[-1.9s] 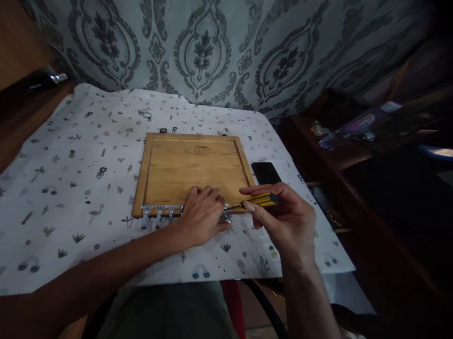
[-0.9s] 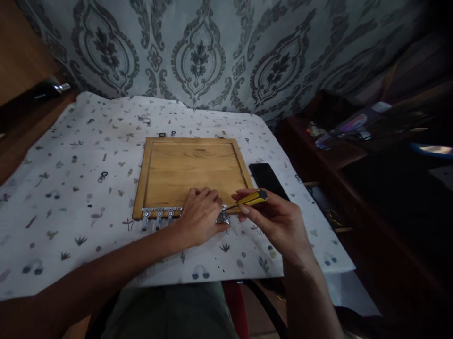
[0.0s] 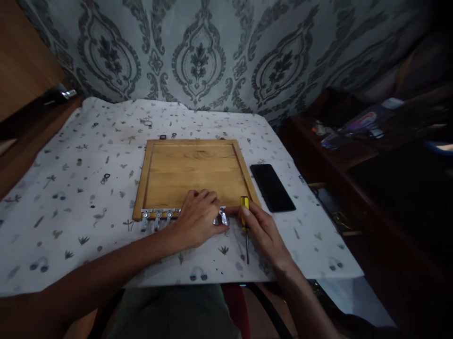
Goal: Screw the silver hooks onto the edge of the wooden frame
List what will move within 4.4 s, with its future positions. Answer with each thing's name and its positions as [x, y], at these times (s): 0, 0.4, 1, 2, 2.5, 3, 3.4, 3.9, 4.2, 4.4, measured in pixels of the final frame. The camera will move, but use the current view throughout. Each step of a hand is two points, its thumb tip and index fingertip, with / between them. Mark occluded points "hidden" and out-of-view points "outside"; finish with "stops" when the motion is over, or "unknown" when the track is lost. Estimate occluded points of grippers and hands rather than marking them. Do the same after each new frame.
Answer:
yellow and black screwdriver: [246, 224] [240, 226] [240, 216] [213, 159] [212, 188] [217, 192] stops
left hand: [228, 227]/[217, 211] [226, 226]/[219, 208] [224, 223]/[219, 210] [211, 120]/[205, 132] [214, 199]/[213, 203] [217, 207]/[215, 205] stops
right hand: [241, 206]/[232, 215] [235, 209]/[225, 213] [236, 209]/[224, 212] [243, 216]/[232, 221] [224, 220]/[230, 219] [225, 220]/[230, 220] [224, 222]/[228, 220] [228, 222]/[231, 223] [224, 223]/[225, 227] [225, 222]/[224, 230]

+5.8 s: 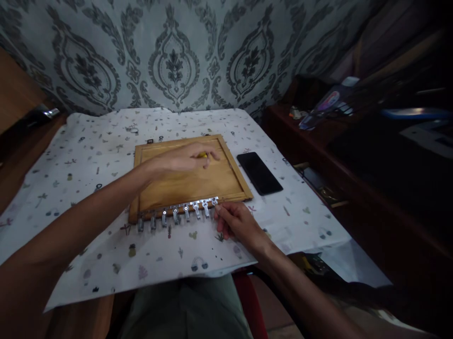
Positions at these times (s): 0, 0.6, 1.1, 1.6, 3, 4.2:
yellow and black screwdriver: [202, 156] [161, 182] [164, 197] [164, 197] [206, 180] hidden
left hand: [208, 164]/[218, 162] [215, 202]/[208, 195] [209, 220]/[198, 205] [209, 217]/[200, 207] [213, 147]/[222, 143] [242, 170]/[252, 159]

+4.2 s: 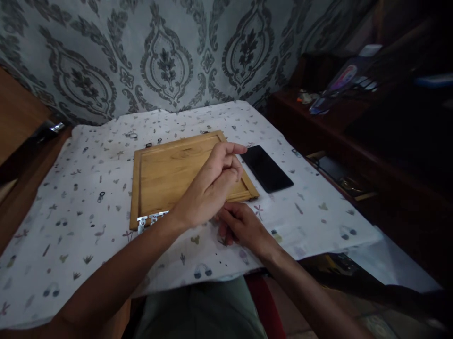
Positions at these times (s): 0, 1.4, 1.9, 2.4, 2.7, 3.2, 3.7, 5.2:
left hand: [237, 169]/[247, 156] [252, 154]/[250, 158] [246, 154]/[248, 156] [246, 155]/[244, 157] [261, 146]/[249, 160] [242, 133]/[244, 160] [243, 138]/[245, 161] [243, 141]/[245, 162]

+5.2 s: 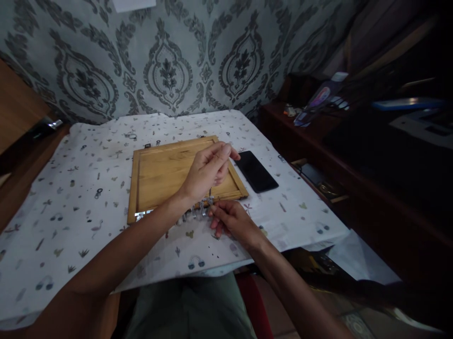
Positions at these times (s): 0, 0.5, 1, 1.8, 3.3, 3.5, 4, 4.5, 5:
left hand: [235, 143]/[236, 161] [235, 137]/[232, 154] [229, 150]/[229, 158] [223, 177]/[219, 178] [248, 144]/[241, 158] [245, 152]/[241, 159] [236, 147]/[233, 157] [251, 153]/[245, 163] [241, 152]/[235, 158]

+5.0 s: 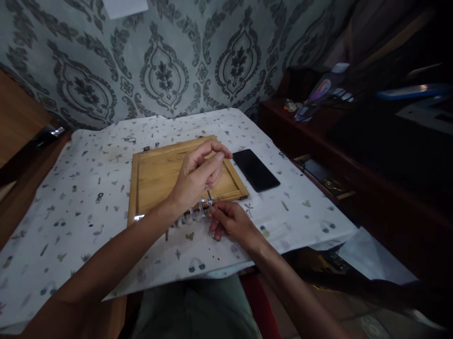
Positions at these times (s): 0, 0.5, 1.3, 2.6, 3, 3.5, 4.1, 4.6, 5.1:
left hand: [232, 152]/[227, 159] [235, 157]/[230, 164] [242, 153]/[236, 166] [243, 146]/[242, 171] [235, 145]/[238, 168] [223, 134]/[228, 163] [225, 140]/[227, 167] [241, 148]/[236, 170] [236, 141]/[231, 165]

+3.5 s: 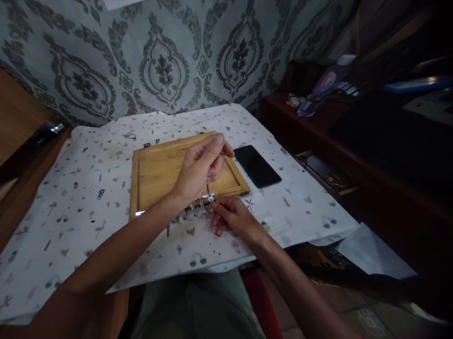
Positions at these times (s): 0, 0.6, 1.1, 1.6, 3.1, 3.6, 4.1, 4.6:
yellow and black screwdriver: [208, 181] [210, 182] [212, 187] [212, 185] [213, 186] stops
left hand: [225, 127]/[230, 158] [227, 134]/[228, 162] [243, 142]/[238, 164] [238, 135]/[232, 160] [239, 139]/[232, 164] [240, 141]/[232, 165] [249, 153]/[237, 171] [260, 168]/[241, 188]

